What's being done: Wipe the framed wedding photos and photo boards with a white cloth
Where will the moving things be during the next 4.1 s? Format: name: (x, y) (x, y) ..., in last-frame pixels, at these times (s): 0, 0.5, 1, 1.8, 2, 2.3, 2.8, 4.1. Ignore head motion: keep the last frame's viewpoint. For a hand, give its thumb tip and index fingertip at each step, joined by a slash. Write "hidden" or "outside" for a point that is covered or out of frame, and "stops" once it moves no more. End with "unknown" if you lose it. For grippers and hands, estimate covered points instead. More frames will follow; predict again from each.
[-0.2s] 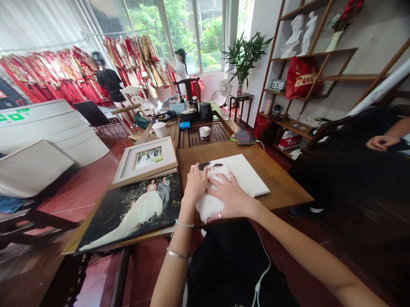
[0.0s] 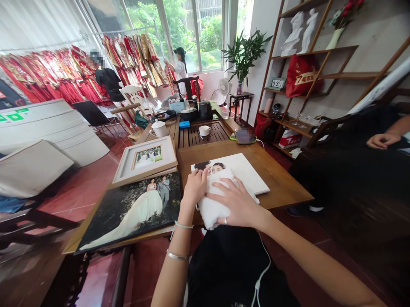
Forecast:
white cloth: (220, 200) (248, 181) (236, 161) (239, 172) (233, 164) (240, 188) (235, 163) (225, 160)
left hand: (206, 172)/(209, 173) (206, 181)/(204, 172) (205, 181)/(203, 171) (204, 179)/(205, 172) stops
right hand: (215, 224)/(204, 196) (246, 195)/(240, 176) (231, 173)/(228, 158) (237, 184)/(231, 166) (229, 178)/(226, 162) (246, 205)/(233, 185) (234, 176)/(229, 160) (221, 172)/(219, 160)

